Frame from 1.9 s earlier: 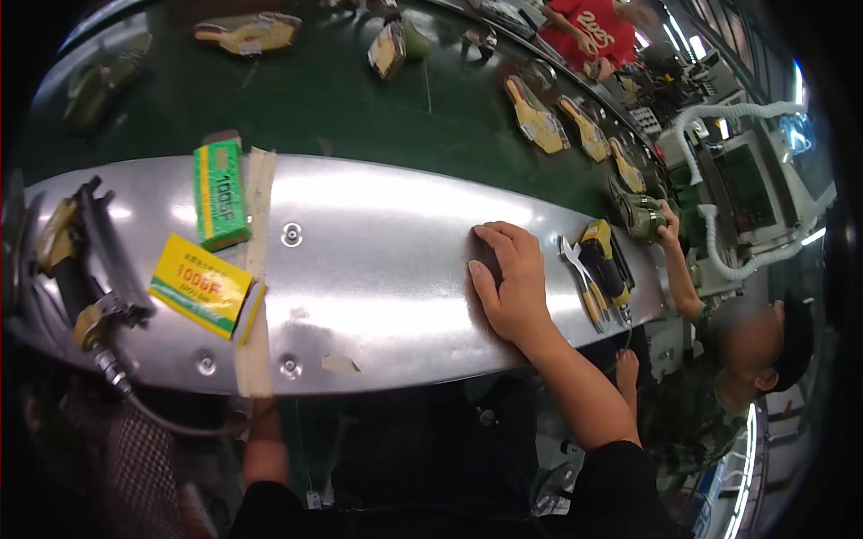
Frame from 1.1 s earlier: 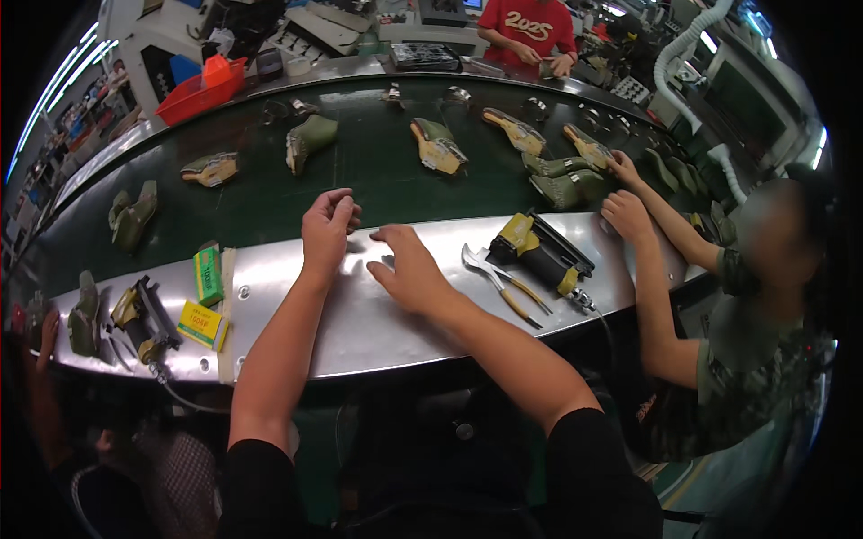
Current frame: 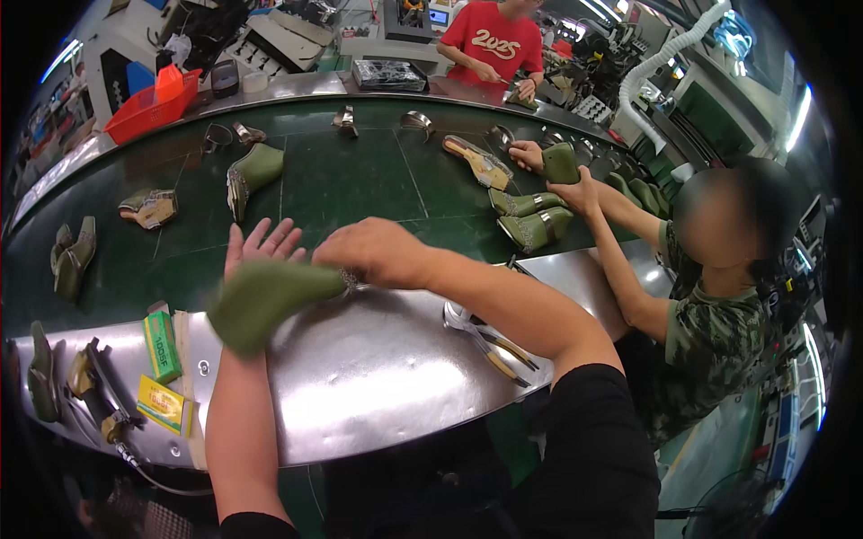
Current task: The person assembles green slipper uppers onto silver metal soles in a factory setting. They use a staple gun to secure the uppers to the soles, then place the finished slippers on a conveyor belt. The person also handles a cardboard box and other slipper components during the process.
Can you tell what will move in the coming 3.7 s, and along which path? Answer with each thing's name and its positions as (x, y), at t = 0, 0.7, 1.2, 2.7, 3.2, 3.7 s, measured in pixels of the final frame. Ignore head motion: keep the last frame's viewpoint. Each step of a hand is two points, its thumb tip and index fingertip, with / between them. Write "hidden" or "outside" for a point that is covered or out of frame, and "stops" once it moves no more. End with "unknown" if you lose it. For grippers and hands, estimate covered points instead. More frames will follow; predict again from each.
green shoe last with glittery band: (276, 299) (333, 337) (333, 334) (329, 335) (333, 335) (340, 335)
green shoe last with glittery band: (477, 162) (478, 157) (465, 152) (398, 353) stops
metallic ankle strap loop: (417, 125) (417, 125) (417, 125) (393, 120) (360, 125) (335, 114)
metallic ankle strap loop: (345, 121) (345, 121) (345, 121) (345, 121) (345, 121) (307, 123)
left hand: (242, 227)/(274, 218) (333, 273)/(333, 251) (329, 272)/(330, 249) (328, 264)/(330, 260) (332, 272)/(333, 263) (339, 270)/(339, 262)
right hand: (343, 274)/(320, 259) (479, 167)/(502, 152) (460, 140)/(459, 146) (393, 134)/(407, 119) (368, 132)/(372, 132) (305, 150)/(319, 129)

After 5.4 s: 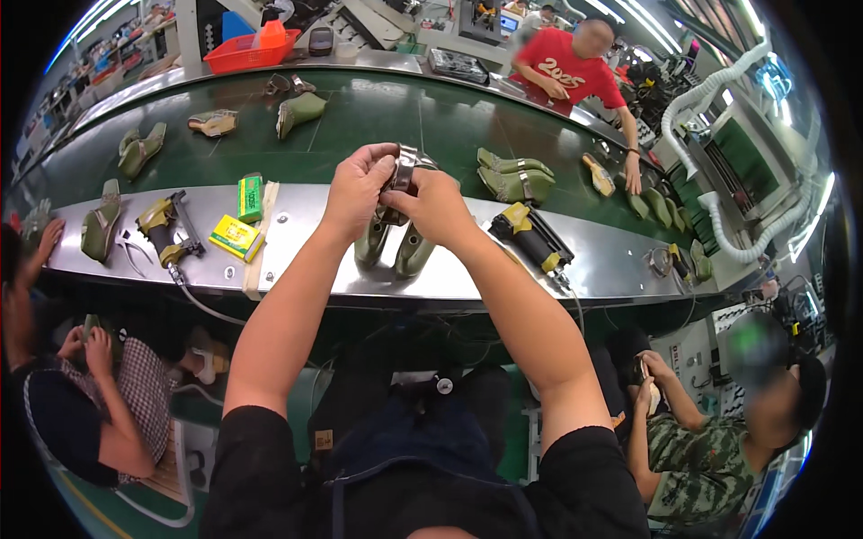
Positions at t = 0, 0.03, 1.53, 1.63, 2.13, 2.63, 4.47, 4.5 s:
green shoe last with glittery band: (371, 240) (371, 240) (371, 240) (371, 240) (371, 240) (390, 207) (375, 235) (375, 237)
metallic ankle strap loop: (399, 193) (398, 195) (431, 259) (431, 253) (444, 258) (451, 249) (391, 274) (391, 275)
metallic ankle strap loop: (405, 167) (402, 168) (321, 210) stops
left hand: (389, 155)/(397, 148) (386, 155)/(392, 146) (414, 223)/(431, 219) (402, 213)/(422, 214) (426, 223)/(428, 218) (393, 200)/(371, 177) (401, 243)/(408, 237) (401, 245)/(408, 237)
right hand: (388, 199)/(397, 193) (389, 195)/(396, 191) (443, 263)/(445, 235) (468, 248)/(484, 215) (482, 255)/(480, 226) (478, 255)/(486, 231) (410, 308)/(406, 307) (409, 311)/(410, 304)

